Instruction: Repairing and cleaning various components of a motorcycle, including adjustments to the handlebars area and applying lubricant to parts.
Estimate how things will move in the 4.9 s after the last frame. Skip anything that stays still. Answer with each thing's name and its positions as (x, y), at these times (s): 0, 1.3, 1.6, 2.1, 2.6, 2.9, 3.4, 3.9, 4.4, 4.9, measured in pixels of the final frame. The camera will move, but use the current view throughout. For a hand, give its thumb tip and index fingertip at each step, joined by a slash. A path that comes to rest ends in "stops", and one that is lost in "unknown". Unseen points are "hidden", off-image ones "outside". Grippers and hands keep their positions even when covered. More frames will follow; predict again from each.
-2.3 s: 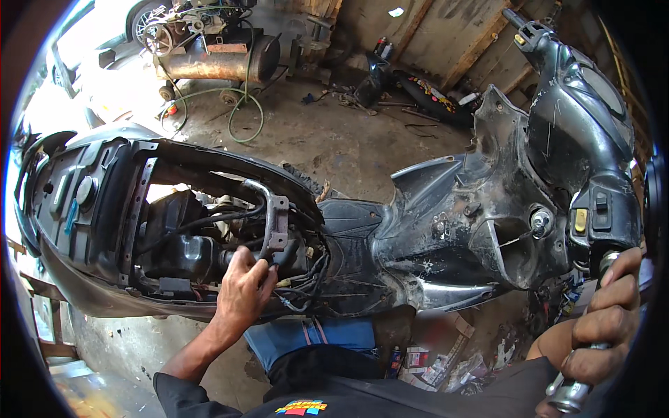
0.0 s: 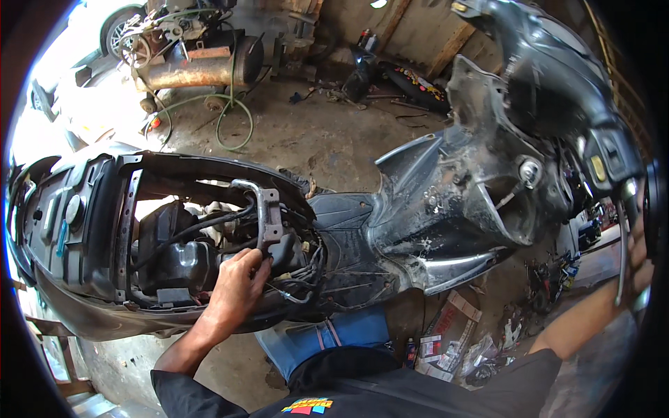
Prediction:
blue lubricant spray can: (411, 352) (411, 352) (411, 352) (404, 346) (419, 326) (474, 318) (622, 327) (640, 259) (639, 239) (640, 233)
left hand: (267, 265)/(256, 268) (311, 267)/(298, 266) (317, 256)/(309, 265) (240, 287)/(233, 279) (538, 222)/(596, 141) (612, 156)/(618, 110) (612, 173)/(630, 141) (608, 165)/(629, 129) (605, 164)/(625, 129) (608, 163)/(624, 127)

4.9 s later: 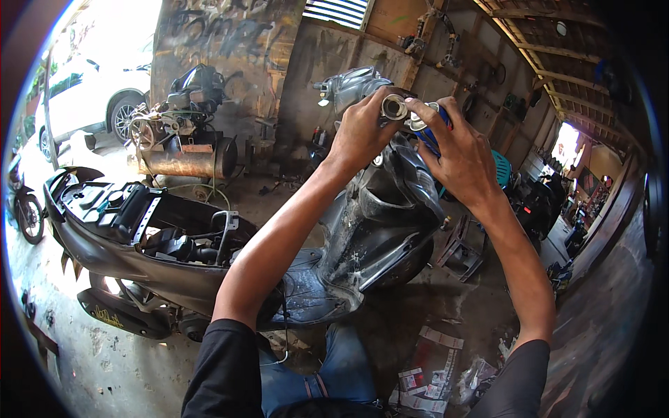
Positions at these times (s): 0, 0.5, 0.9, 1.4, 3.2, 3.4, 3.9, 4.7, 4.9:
blue lubricant spray can: (431, 125) (425, 123) (424, 121) (492, 182) (422, 340) (426, 341) (433, 320) (434, 307) (475, 232)
black throttle grip with metal end: (393, 107) (393, 107) (392, 107) (394, 107) (394, 104) (418, 107) (401, 106) (399, 105) (394, 106)
left hand: (399, 120)/(394, 95) (397, 124)/(399, 91) (398, 118)/(395, 94) (399, 117)/(403, 98) (370, 91)/(371, 75) (379, 78)/(406, 85) (353, 106)/(382, 97) (385, 83)/(391, 73) (385, 75)/(396, 89)
right hand: (422, 143)/(411, 100) (419, 140)/(406, 96) (417, 139)/(407, 94) (466, 179)/(488, 140) (417, 334)/(435, 320) (421, 334)/(437, 322) (427, 312)/(446, 299) (424, 300)/(448, 281) (443, 244)/(477, 212)

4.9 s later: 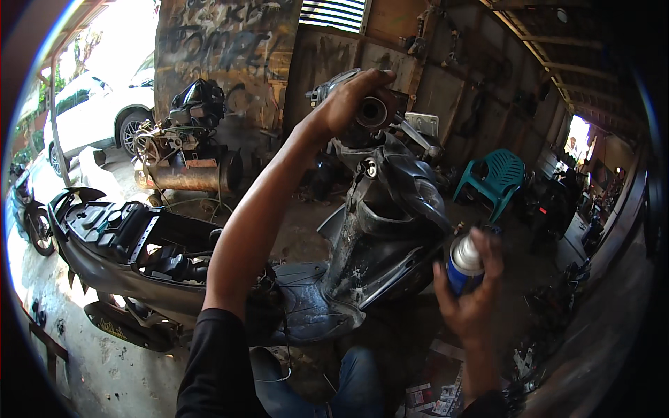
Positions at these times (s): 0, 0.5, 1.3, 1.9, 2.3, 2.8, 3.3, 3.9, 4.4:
blue lubricant spray can: (464, 268) (414, 153) (410, 149) (407, 150) (407, 148) (422, 140) (442, 183) (430, 185) (427, 184)
left hand: (365, 76)/(380, 91) (344, 85)/(388, 102) (356, 73)/(393, 105) (353, 75)/(393, 108) (352, 76)/(390, 107) (337, 97)/(387, 101) (381, 65)/(377, 121) (338, 49)/(412, 59) (331, 63)/(374, 36)
right hand: (438, 269)/(476, 233) (407, 160)/(398, 109) (402, 156)/(391, 102) (403, 160)/(389, 105) (402, 159)/(388, 104) (408, 149)/(410, 92) (427, 171)/(440, 115) (420, 169)/(436, 127) (422, 170)/(434, 128)

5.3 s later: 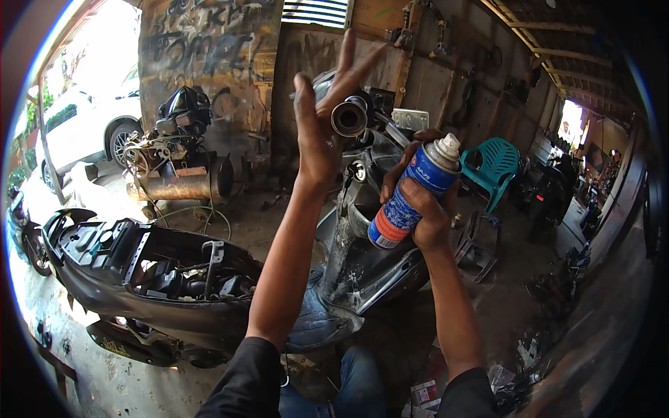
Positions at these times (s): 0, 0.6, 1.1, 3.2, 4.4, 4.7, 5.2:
blue lubricant spray can: (414, 193) (410, 194) (410, 193) (412, 230) hidden hidden hidden
throttle cable with metal elbow: (286, 379) (286, 379) (286, 379) (282, 381) (271, 372) (261, 371) (274, 372)
left hand: (306, 81)/(353, 43) (314, 89)/(352, 45) (285, 58)/(330, 9) (272, 393)/(267, 396) (252, 393)/(253, 396) (242, 384)/(250, 385) (227, 371)/(227, 362)
right hand: (404, 186)/(416, 134) (399, 183)/(411, 135) (399, 183)/(409, 135) (432, 216)/(427, 172) (360, 317)/(361, 295) (266, 378)/(261, 367) (278, 380)/(276, 372)

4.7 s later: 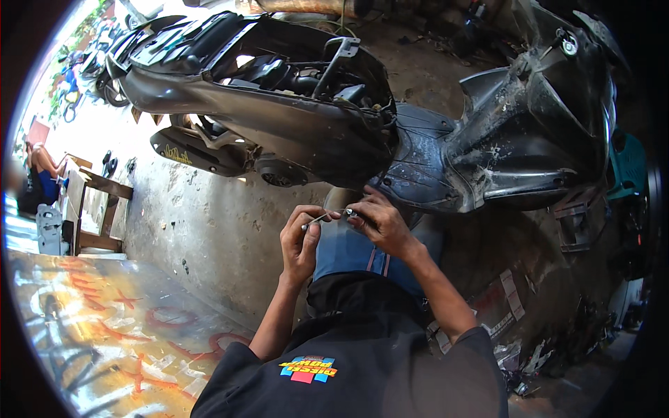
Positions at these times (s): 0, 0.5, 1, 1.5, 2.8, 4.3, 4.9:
blue lubricant spray can: hidden hidden hidden hidden hidden (495, 233) (484, 247)
throttle cable with metal elbow: (348, 213) (364, 218) (368, 219) (383, 220) (424, 224) (456, 214) (474, 220)
left hand: (317, 223)/(325, 226) (304, 198)/(309, 186) (338, 202)/(347, 197) (372, 217)/(384, 213) (403, 211)/(412, 227) (458, 214)/(455, 217) (458, 197)/(463, 216)
right hand: (347, 222)/(348, 206) (359, 229)/(361, 218) (360, 229)/(362, 218) (373, 226)/(376, 212) (407, 305)/(422, 294) (510, 226)/(522, 198) (471, 245)/(495, 215)

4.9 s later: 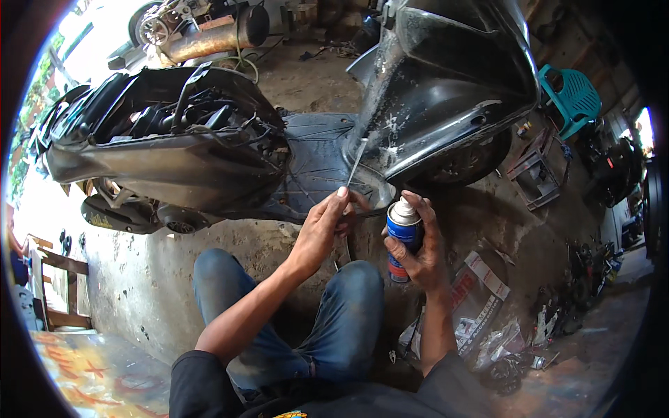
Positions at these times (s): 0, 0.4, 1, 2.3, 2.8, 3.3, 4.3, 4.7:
blue lubricant spray can: (402, 238) (386, 240) (398, 253) (395, 253) (395, 253) (394, 254) (393, 254) (397, 261)
throttle cable with metal elbow: (344, 207) (352, 213) (379, 234) stops
left hand: (342, 188)/(365, 210) (351, 190)/(381, 195) (386, 214)/(406, 225) (384, 217)/(402, 228) (384, 217)/(402, 230) (385, 217)/(402, 229) (386, 222)/(403, 232) (382, 218)/(399, 229)
right hand: (385, 242)/(404, 194) (373, 247)/(376, 207) (387, 266)/(387, 234) (383, 260)/(390, 235) (382, 261)/(392, 236) (381, 260)/(391, 236) (380, 258)/(391, 236) (381, 264)/(397, 238)

